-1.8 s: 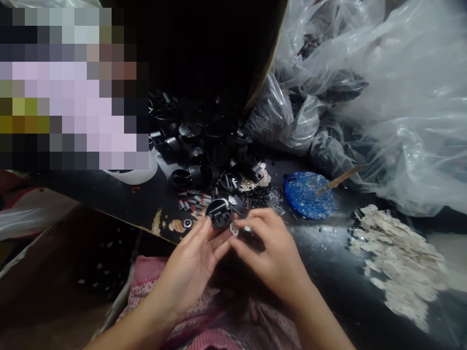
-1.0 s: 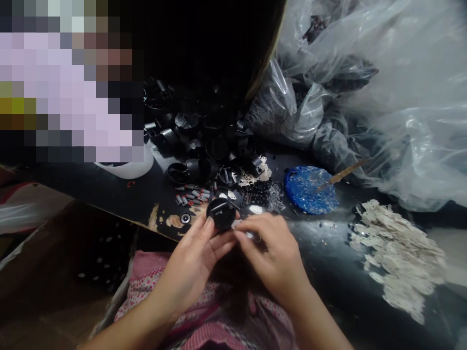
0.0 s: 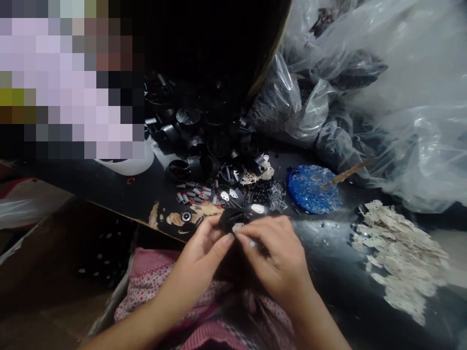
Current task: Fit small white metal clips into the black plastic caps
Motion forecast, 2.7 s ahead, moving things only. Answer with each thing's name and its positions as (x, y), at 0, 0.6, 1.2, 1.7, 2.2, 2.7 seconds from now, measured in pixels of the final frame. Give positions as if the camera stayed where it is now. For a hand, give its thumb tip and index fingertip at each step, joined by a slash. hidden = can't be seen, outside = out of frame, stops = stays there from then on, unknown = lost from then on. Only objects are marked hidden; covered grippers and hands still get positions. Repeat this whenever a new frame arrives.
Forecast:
round black plastic cap: (231, 223) (182, 248) hidden hidden hidden hidden
small white clip: (238, 227) (185, 256) hidden hidden hidden hidden
round black plastic cap: (177, 171) (177, 171) (155, 173) (194, 227) (165, 211) (140, 206)
left hand: (233, 231)/(233, 221) (175, 244)/(177, 233) (174, 176)/(164, 153) (194, 234)/(199, 210) (172, 208)/(176, 195) (153, 207)/(153, 193)
right hand: (243, 236)/(237, 237) (227, 258)/(216, 259) (241, 220)/(235, 220) (204, 226)/(202, 224) (203, 208)/(200, 206) (205, 199)/(199, 195)

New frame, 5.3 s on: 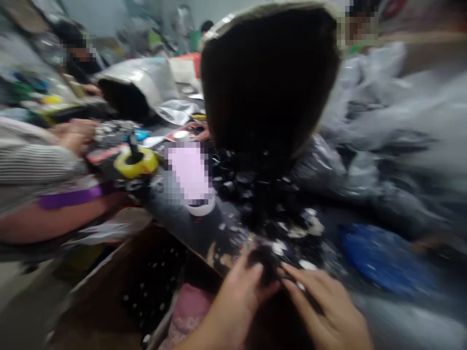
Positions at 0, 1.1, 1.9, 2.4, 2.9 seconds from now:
round black plastic cap: (263, 262) (281, 265) (307, 282) (308, 308) (280, 280)
small gray metal cylinder: (280, 271) (402, 259) (326, 279) (326, 312) hidden
left hand: (259, 261)/(257, 246) (290, 266)/(276, 252) (305, 275)/(307, 266) (308, 298)/(312, 296) (284, 273)/(285, 268)
right hand: (287, 283)/(277, 270) (399, 262)/(399, 265) (336, 283)/(335, 287) (332, 328)/(321, 315) (303, 258)/(295, 252)

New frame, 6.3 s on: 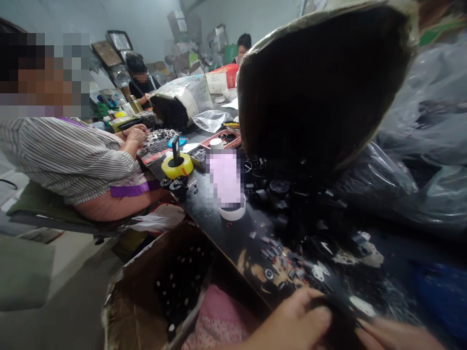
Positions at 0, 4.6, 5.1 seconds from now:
round black plastic cap: (337, 323) hidden (337, 302)

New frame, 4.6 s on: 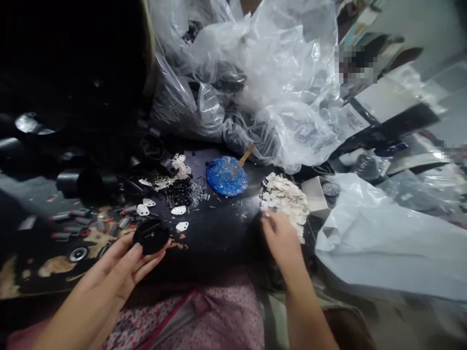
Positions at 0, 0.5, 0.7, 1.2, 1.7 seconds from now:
round black plastic cap: hidden (146, 238) (138, 241) (137, 243) (142, 248)
small white clip: hidden (178, 234) (171, 238) (143, 253) (149, 251)
right hand: (267, 218)/(262, 212) (181, 243)/(177, 241) unknown

